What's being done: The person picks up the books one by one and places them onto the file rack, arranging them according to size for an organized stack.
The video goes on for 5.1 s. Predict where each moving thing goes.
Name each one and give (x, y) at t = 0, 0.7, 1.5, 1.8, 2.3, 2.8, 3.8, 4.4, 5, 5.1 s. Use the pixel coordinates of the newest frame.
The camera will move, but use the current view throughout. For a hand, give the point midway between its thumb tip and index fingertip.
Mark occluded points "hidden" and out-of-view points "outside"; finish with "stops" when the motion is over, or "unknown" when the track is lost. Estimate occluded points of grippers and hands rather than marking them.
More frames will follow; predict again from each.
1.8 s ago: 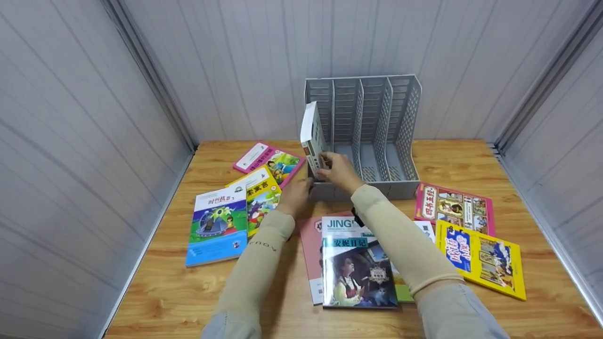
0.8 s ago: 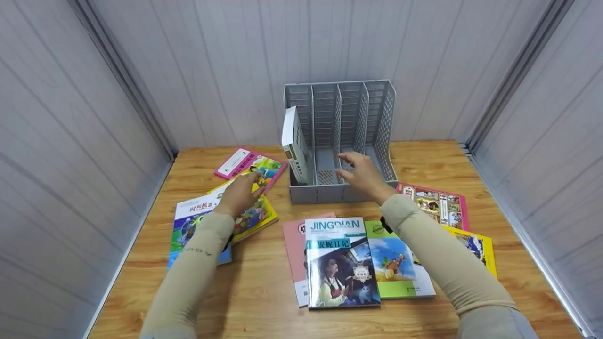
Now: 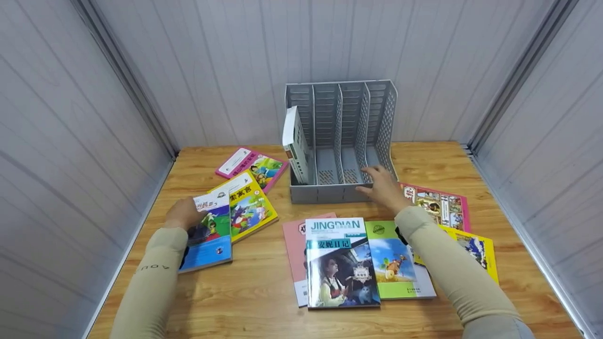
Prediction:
blue and white book: (206, 231) (203, 232) (204, 232) (204, 232) (203, 226) (206, 218) (212, 198) (218, 177) (231, 156) (233, 153)
left hand: (198, 209) (186, 230) (194, 232) (194, 233) (183, 227) (185, 219) (196, 193) (205, 173) (220, 164) (222, 164)

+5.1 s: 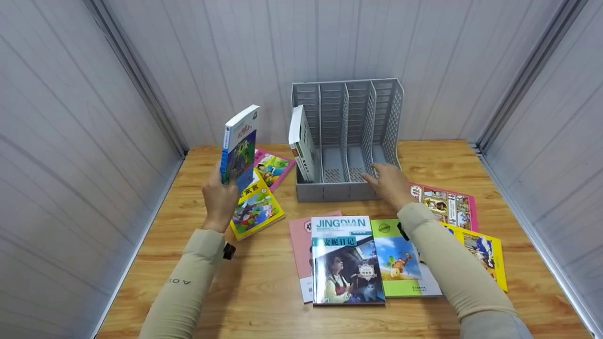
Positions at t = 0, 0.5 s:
blue and white book: (240, 151) (258, 136)
left hand: (230, 162) (244, 156)
right hand: (363, 169) (357, 153)

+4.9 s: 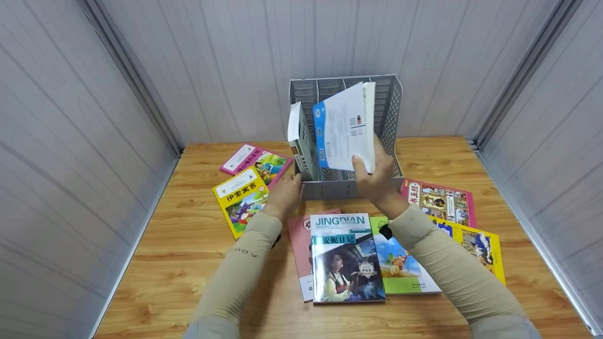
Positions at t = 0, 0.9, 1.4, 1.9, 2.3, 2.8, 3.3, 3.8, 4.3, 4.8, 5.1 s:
blue and white book: (344, 129) (319, 134) (314, 138) (307, 138) stops
left hand: (300, 179) (298, 184) (298, 182) (299, 181) (298, 178) (299, 182) (299, 183) (295, 177) (246, 177) (226, 201) (237, 210)
right hand: (355, 141) (321, 138) (314, 141) (304, 142) (296, 146) (297, 144) (300, 147) (323, 152) (361, 160) (365, 175) (363, 180)

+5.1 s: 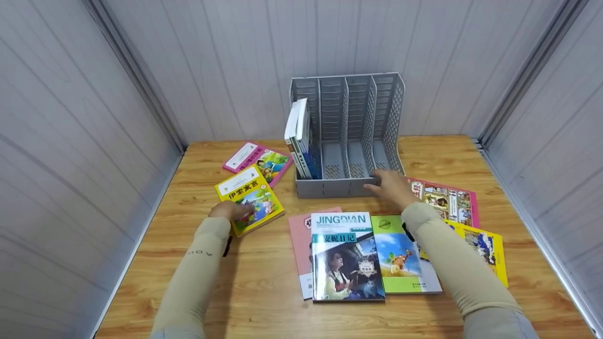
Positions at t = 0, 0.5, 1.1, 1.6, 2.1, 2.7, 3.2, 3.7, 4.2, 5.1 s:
yellow fables book: (250, 199) (249, 199) (250, 197) (259, 192) (260, 185) (262, 173) (263, 158) (271, 141) (291, 141) (317, 153)
left hand: (238, 207) (240, 208) (242, 203) (244, 194) (246, 186) (252, 174) (255, 166) (261, 160) (280, 161) (305, 171)
right hand: (365, 179) (365, 179) (364, 178) (364, 178) (364, 177) (365, 176) (365, 167) (352, 156) (338, 156) (339, 151)

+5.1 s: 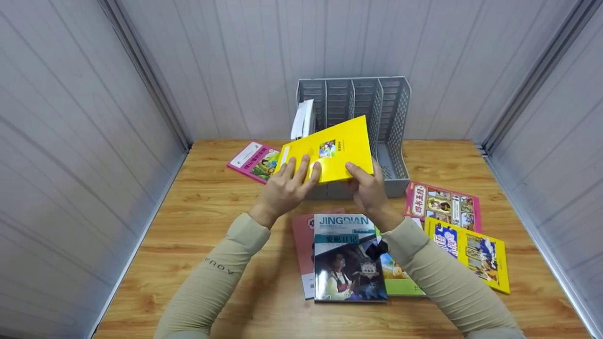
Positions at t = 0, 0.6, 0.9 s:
yellow fables book: (328, 152) (336, 147) (348, 141)
left hand: (311, 171) (311, 163) (302, 158)
right hand: (346, 152) (360, 149) (372, 145)

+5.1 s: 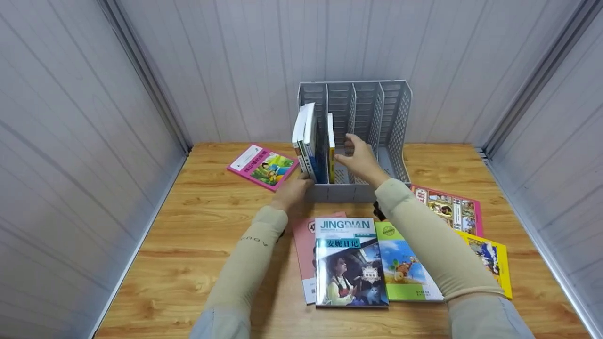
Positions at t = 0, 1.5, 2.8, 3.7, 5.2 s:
pink book with girl on cover: (264, 168) (263, 167) hidden (256, 191) (265, 177)
left hand: (312, 182) (274, 188) unknown
right hand: (338, 143) (368, 182) stops

